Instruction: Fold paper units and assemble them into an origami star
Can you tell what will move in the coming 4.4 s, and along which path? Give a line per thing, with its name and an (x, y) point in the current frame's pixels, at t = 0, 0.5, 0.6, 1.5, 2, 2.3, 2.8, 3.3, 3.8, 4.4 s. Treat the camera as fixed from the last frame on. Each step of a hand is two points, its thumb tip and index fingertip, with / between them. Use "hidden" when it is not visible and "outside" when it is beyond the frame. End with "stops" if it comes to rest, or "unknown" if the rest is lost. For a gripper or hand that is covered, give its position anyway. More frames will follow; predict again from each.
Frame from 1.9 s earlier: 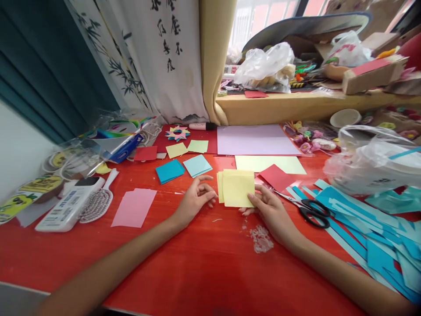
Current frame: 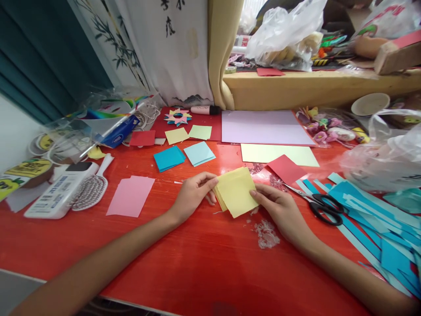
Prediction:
left hand: (219, 178)/(220, 184) (217, 178)/(218, 184) (218, 179)/(219, 185) (224, 184)/(224, 189) (225, 185)/(226, 192) (223, 187)/(222, 191) (220, 189)/(230, 177) (222, 189)/(223, 177) (224, 190)/(218, 194) (225, 187)/(223, 189)
right hand: (252, 191)/(244, 188) (261, 185)/(259, 179) (260, 186)/(259, 185) (258, 185)/(260, 185) (258, 185)/(261, 187) (255, 189)/(253, 184) (251, 193)/(245, 186) (252, 192)/(245, 189) (254, 191)/(246, 189) (257, 187)/(253, 192)

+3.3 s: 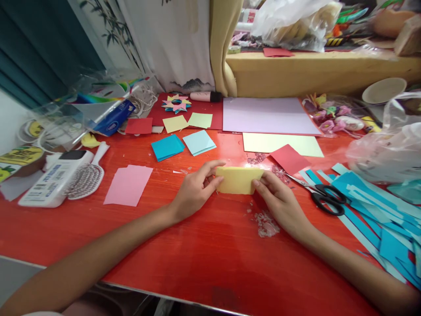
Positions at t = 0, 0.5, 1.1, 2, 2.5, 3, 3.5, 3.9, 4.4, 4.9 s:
left hand: (222, 178)/(224, 166) (224, 179)/(218, 183) (225, 177)/(223, 179) (232, 183)/(230, 187) (225, 176)/(224, 179) (227, 182)/(228, 176) (223, 182)/(230, 173) (223, 182)/(228, 172) (226, 183)/(229, 179) (232, 185)/(227, 188)
right hand: (254, 181)/(246, 178) (255, 181)/(248, 179) (259, 177)/(254, 182) (259, 177)/(251, 176) (263, 174)/(262, 182) (258, 178)/(251, 172) (256, 180)/(252, 177) stops

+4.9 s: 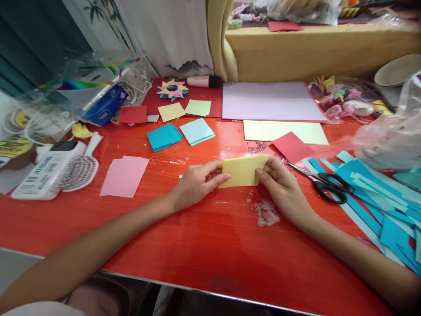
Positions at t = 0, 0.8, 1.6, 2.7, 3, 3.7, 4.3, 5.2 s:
stack of yellow paper squares: (242, 171) (240, 174) (242, 172) (263, 158) (270, 158) (260, 158) (257, 156) hidden
stack of pink paper squares: (124, 176) (124, 176) (196, 177) (261, 162) (266, 161) (260, 163) (256, 167) (253, 161)
left hand: (231, 175)/(225, 178) (143, 148)/(145, 143) (193, 175)/(197, 160) (247, 169)/(258, 139) (245, 169)/(268, 147) (243, 163)/(243, 141) (246, 161)/(246, 166) (242, 154)/(239, 154)
right hand: (257, 169)/(251, 165) (253, 172)/(245, 164) (258, 171)/(262, 142) (265, 168)/(263, 161) (265, 167)/(262, 160) (266, 167)/(263, 160) (264, 168)/(256, 165) (262, 167)/(256, 168)

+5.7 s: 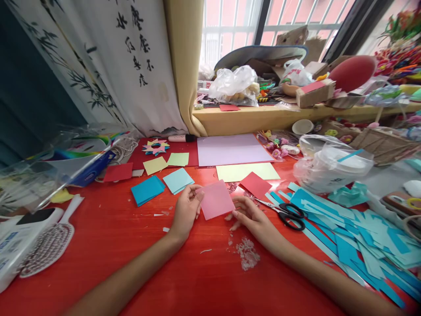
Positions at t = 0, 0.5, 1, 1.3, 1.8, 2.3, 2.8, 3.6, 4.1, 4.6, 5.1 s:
stack of pink paper squares: (216, 200) (219, 203) (220, 204) (220, 206) (220, 204) (220, 205) (219, 205) (211, 193) stops
single pink paper sheet: hidden hidden hidden hidden hidden hidden hidden (198, 186) (227, 215) (232, 208) (231, 206)
left hand: (204, 190)/(203, 192) (205, 196)/(206, 192) (228, 216)/(217, 189) (224, 219)/(218, 190) (224, 216)/(217, 189) (224, 218)/(217, 192) (223, 215)/(216, 192) (197, 188)/(201, 191) (221, 212)/(228, 204) (223, 212)/(222, 202) (223, 213)/(222, 203)
right hand: (233, 210)/(229, 202) (234, 208)/(231, 200) (233, 209)/(230, 200) (233, 209)/(229, 199) (234, 212)/(228, 198) (235, 213)/(229, 199) (235, 213)/(229, 200) (228, 230)/(220, 216) (231, 218)/(223, 207) (238, 206)/(236, 204) (237, 207)/(236, 205)

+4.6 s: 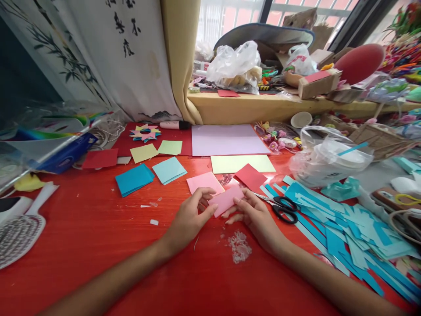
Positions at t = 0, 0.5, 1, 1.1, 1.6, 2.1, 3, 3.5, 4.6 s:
single pink paper sheet: (226, 200) (225, 199) (224, 199) (225, 199) (224, 202) (224, 203) (224, 204) (222, 217) (225, 228)
left hand: (217, 204)/(216, 194) (217, 205)/(216, 194) (216, 206)/(217, 197) (216, 205)/(217, 197) (218, 207)/(219, 202) (219, 207)/(219, 202) (217, 205)/(218, 207) (221, 210)/(218, 216) (220, 209)/(214, 215)
right hand: (233, 198)/(230, 196) (231, 199)/(231, 197) (234, 195)/(229, 196) (234, 196)/(230, 197) (233, 198)/(229, 201) (233, 199)/(230, 203) (233, 199)/(232, 208) (227, 206)/(229, 216) (227, 207)/(229, 215)

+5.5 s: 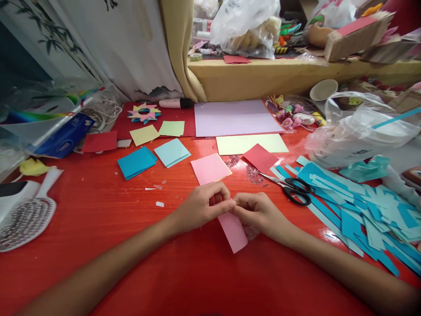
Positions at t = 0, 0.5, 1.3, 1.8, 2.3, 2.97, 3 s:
single pink paper sheet: (232, 230) (232, 216) (173, 188) (171, 203) stops
single pink paper sheet: hidden hidden hidden hidden (210, 168) (249, 190) (247, 191)
left hand: (236, 202)/(227, 206) (226, 190)/(221, 199) (183, 165)/(181, 171) (206, 186)/(205, 171) (202, 180)/(204, 179) (227, 202)/(237, 200) (228, 202)/(237, 200)
right hand: (228, 205)/(241, 218) (228, 204)/(243, 217) (238, 187)/(237, 202) (239, 184)/(237, 199) (238, 184)/(236, 198) (254, 171)/(234, 174) (250, 175)/(235, 174)

